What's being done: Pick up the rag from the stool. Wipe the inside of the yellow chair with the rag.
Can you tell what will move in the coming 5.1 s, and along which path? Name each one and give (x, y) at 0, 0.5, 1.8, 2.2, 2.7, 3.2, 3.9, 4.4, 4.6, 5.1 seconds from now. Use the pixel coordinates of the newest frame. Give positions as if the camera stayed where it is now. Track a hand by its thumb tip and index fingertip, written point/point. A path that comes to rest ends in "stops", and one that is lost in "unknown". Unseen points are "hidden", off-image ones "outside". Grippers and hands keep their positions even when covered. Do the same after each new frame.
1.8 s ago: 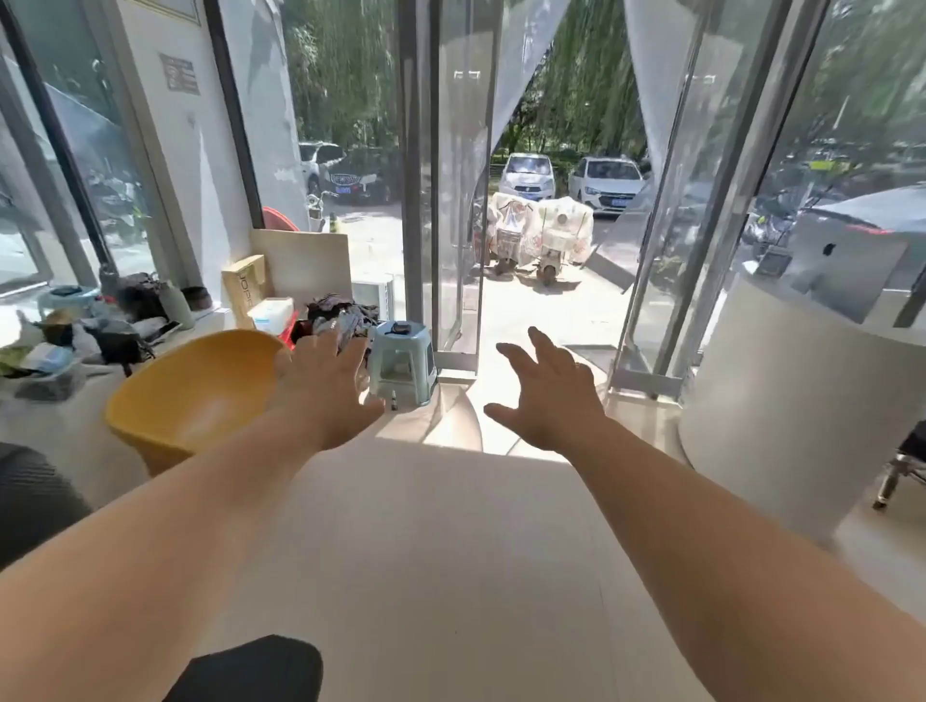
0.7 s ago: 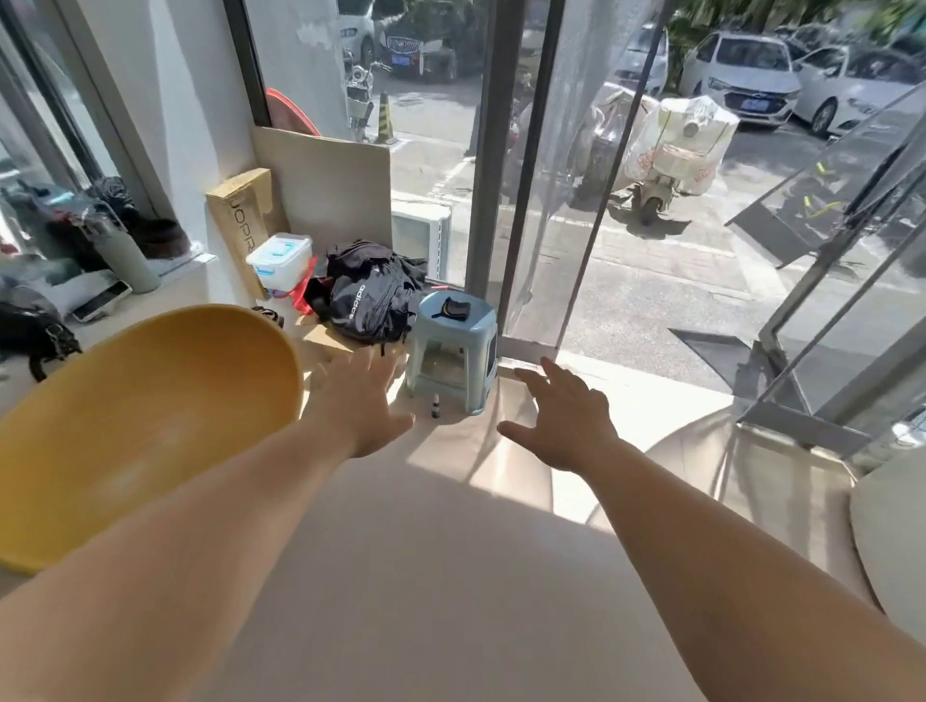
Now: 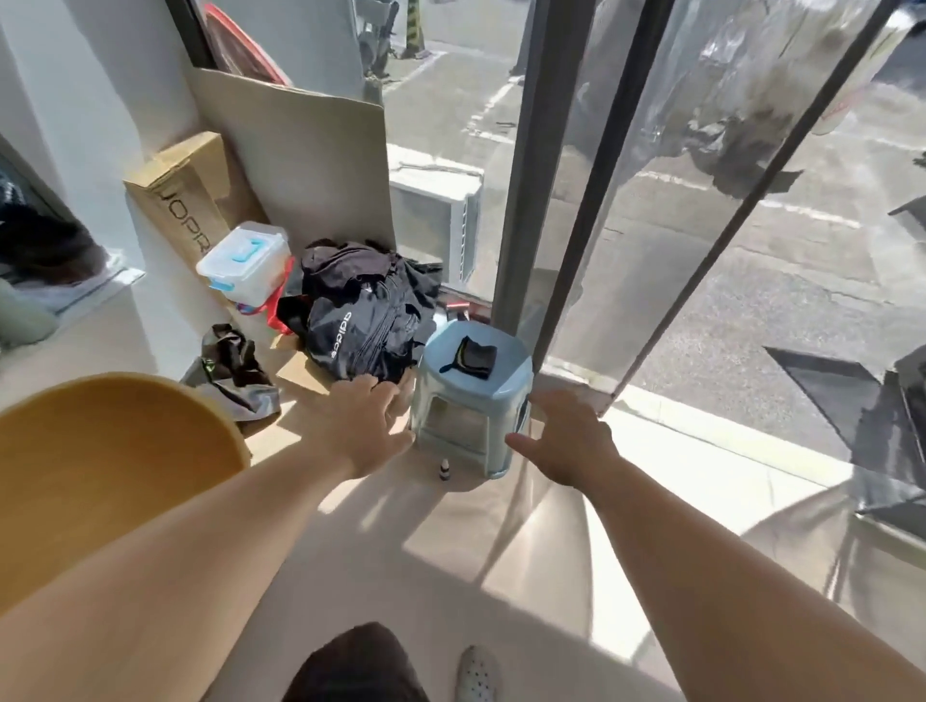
yellow rag with black trim: (475, 358) (475, 358) (463, 319) (404, 323) (235, 531) (52, 669) (78, 691) (95, 654) (95, 646) (120, 650)
left hand: (415, 432)/(394, 402) (437, 317)/(428, 317) (455, 329)/(458, 324) (394, 310)/(393, 303) (188, 555)/(194, 546) outside outside outside outside outside
right hand: (506, 433)/(530, 391) (484, 327)/(500, 316) (471, 317)/(471, 317) (411, 324)/(412, 322) (285, 468)/(284, 478) (76, 589)/(76, 596) (57, 640)/(58, 642) (68, 673)/(89, 626) (56, 668)/(74, 619) (98, 671)/(80, 646)

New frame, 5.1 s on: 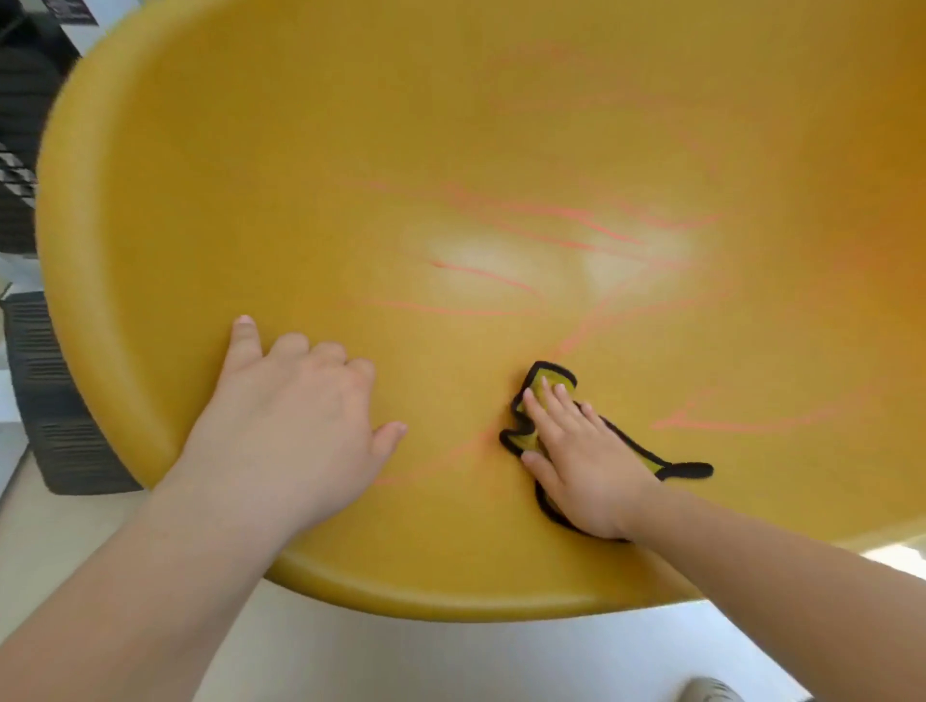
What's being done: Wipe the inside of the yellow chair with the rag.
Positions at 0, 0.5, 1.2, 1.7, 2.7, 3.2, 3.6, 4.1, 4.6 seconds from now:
yellow rag with black trim: (567, 452) (547, 426) (511, 447) (506, 478) (507, 434) (523, 397) (430, 466) (401, 466) (427, 361)
left hand: (409, 421)/(353, 392) (400, 410)/(361, 391) (361, 402)/(356, 401) (374, 406)/(362, 399) (373, 404)/(369, 397) (379, 404)/(365, 393) (274, 325)/(263, 292) (191, 307)/(89, 178) (150, 340)/(152, 231)
right hand: (528, 442)/(533, 381) (521, 424)/(517, 367) (476, 456)/(467, 396) (476, 506)/(468, 431) (496, 461)/(476, 394) (505, 413)/(501, 356) (418, 495)/(396, 419) (401, 495)/(368, 426) (398, 369)/(401, 313)

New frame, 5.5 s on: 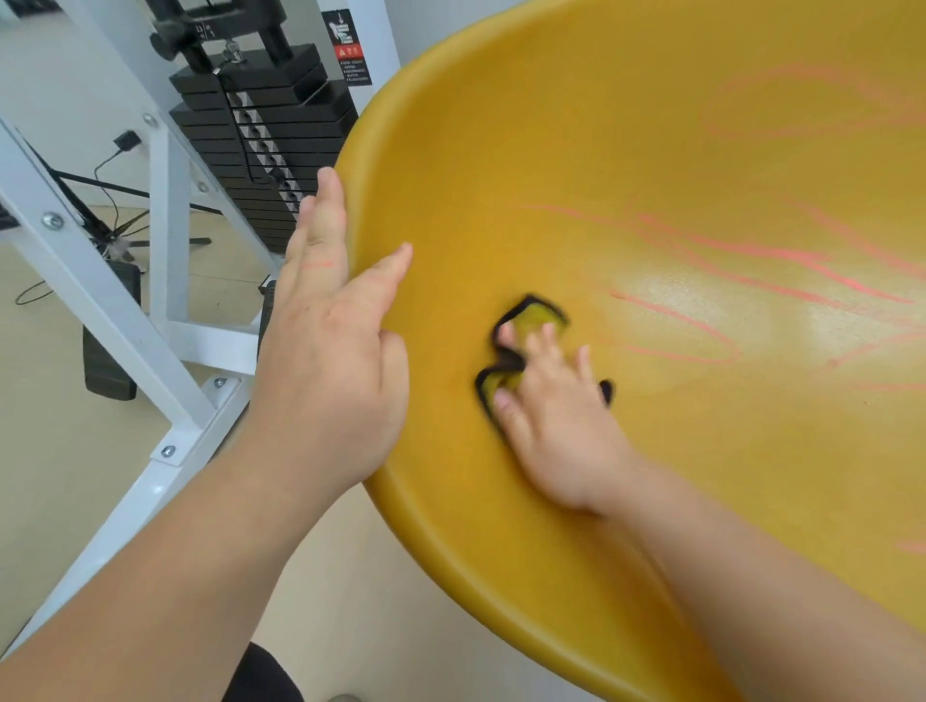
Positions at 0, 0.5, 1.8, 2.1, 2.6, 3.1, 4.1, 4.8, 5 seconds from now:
yellow rag with black trim: (535, 376) (526, 402) (576, 330) (508, 400) (543, 391) (574, 339) (635, 271) (504, 237) (636, 239)
left hand: (369, 322)/(403, 247) (366, 327)/(414, 237) (369, 322)/(379, 196) (367, 324)/(380, 200) (365, 322)/(393, 208) (364, 318)/(392, 207) (423, 156)/(412, 36) (442, 198)/(413, 37) (442, 204)/(415, 28)
right hand: (495, 390)/(502, 334) (470, 443)/(495, 342) (504, 325)/(520, 265) (425, 468)/(428, 353) (457, 434)/(473, 335) (473, 348)/(503, 284) (578, 237)/(623, 207) (423, 269)/(448, 193) (576, 235)/(613, 187)

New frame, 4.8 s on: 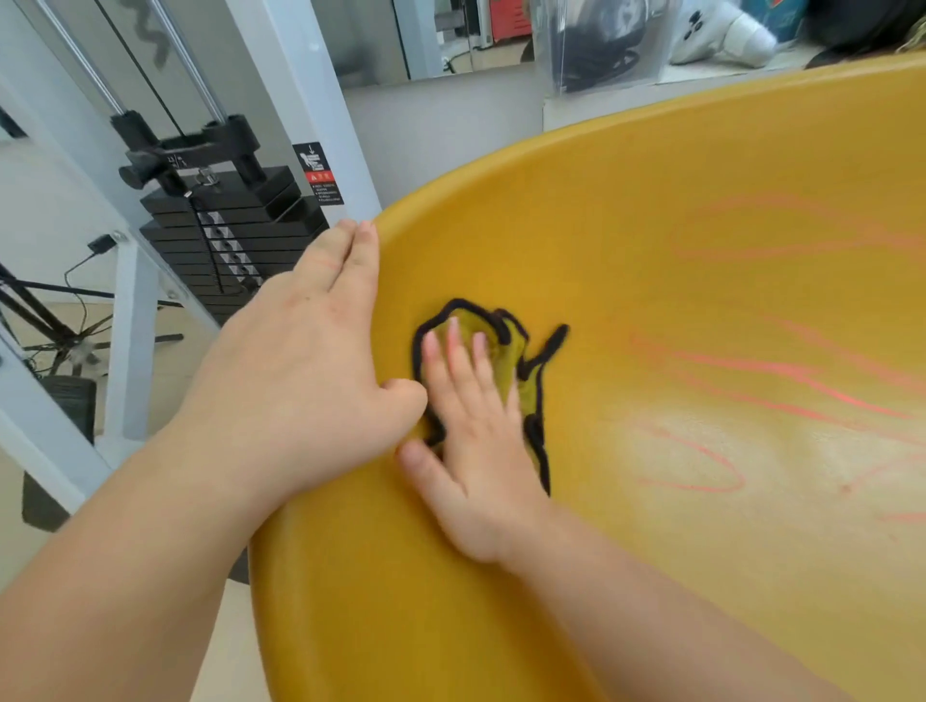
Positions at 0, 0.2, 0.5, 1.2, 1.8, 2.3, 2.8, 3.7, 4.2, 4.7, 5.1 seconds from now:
yellow rag with black trim: (485, 391) (625, 367) (481, 412) (640, 311) (577, 453) (733, 398) (808, 426) (880, 443) outside outside outside
left hand: (412, 378)/(375, 206) (413, 373)/(376, 199) (400, 367)/(371, 203) (394, 360)/(372, 190) (423, 384)/(361, 260) (572, 578)/(547, 496) (587, 631)/(549, 571) (596, 622)/(576, 508) outside/(665, 550) outside/(660, 569) outside/(662, 564)
right hand: (395, 443)/(422, 339) (562, 369)/(594, 309) (417, 492)/(418, 378) (550, 306)/(598, 255) (499, 527)/(510, 420) (669, 442)/(666, 380) (730, 452)/(730, 389) (789, 481)/(782, 415) (918, 537)/(899, 461) outside outside/(920, 435)

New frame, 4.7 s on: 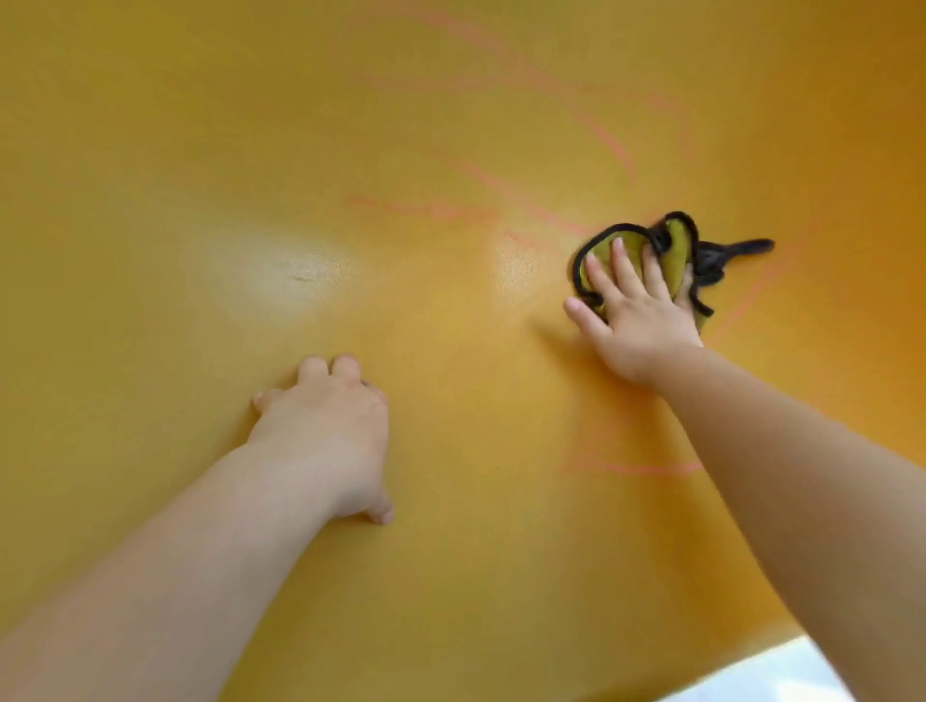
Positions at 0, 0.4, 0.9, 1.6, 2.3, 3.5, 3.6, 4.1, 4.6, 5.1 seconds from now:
yellow rag with black trim: (642, 272) (620, 269) (560, 328) (501, 318) (410, 380) (339, 311) (285, 358) (296, 374) (391, 423) (762, 395)
left hand: (395, 523)/(362, 414) (397, 522)/(364, 409) (270, 499)/(232, 346) (253, 488)/(211, 395) (273, 459)/(241, 424) (95, 450)/(152, 299) (95, 448)/(154, 296) (91, 446)/(158, 299) (180, 446)/(226, 313) (518, 578)/(483, 429)
right hand: (568, 297)/(593, 252) (563, 321)/(562, 262) (515, 407)/(500, 330) (416, 362)/(440, 295) (359, 356)/(403, 294) (275, 309)/(301, 238) (225, 381)/(209, 304) (244, 395)/(228, 317) (334, 450)/(337, 373) (690, 397)/(720, 340)

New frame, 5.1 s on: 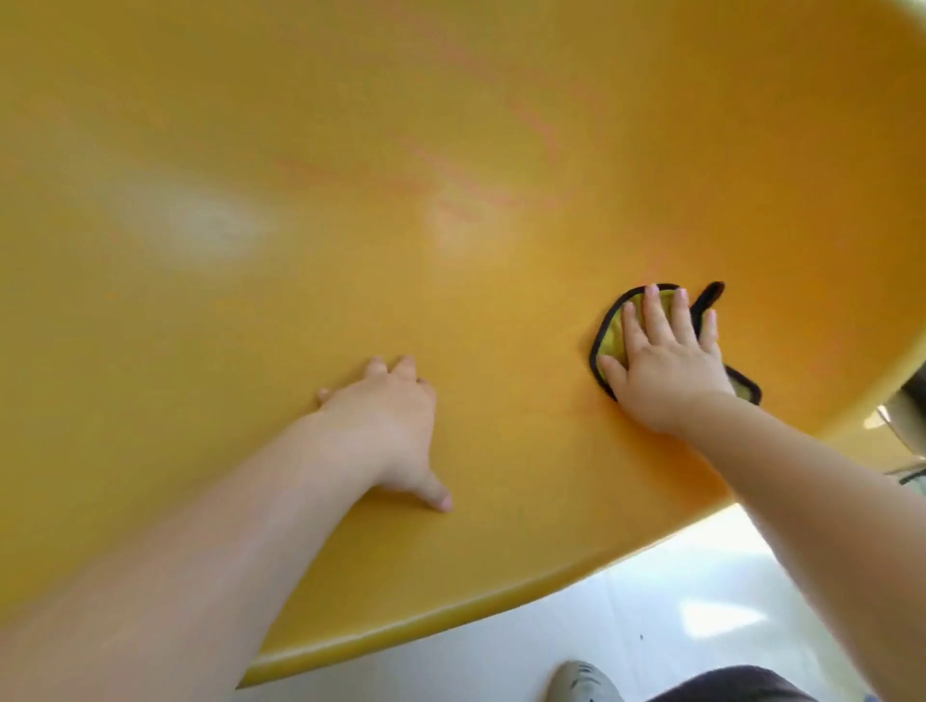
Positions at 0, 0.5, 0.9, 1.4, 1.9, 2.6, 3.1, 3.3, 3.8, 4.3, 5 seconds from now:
yellow rag with black trim: (660, 347) (660, 330) (638, 315) (680, 295) (654, 269) (525, 422) (544, 413) (705, 263) (760, 205) (764, 214) (761, 237)
left hand: (448, 508)/(420, 384) (449, 517)/(419, 413) (453, 513)/(422, 394) (468, 503)/(457, 347) (462, 504)/(419, 349) (463, 506)/(420, 350) (462, 507)/(419, 353) (479, 465)/(428, 366) (512, 439)/(505, 311) (548, 410)/(512, 309) (631, 425)/(605, 297)
right hand: (602, 350)/(629, 302) (603, 336)/(632, 288) (593, 324)/(605, 278) (625, 307)/(651, 256) (594, 282)/(632, 232) (493, 452)/(474, 386) (512, 448)/(492, 380) (645, 287)/(670, 227) (703, 237)/(724, 166) (716, 245)/(727, 178) (709, 264)/(722, 195)

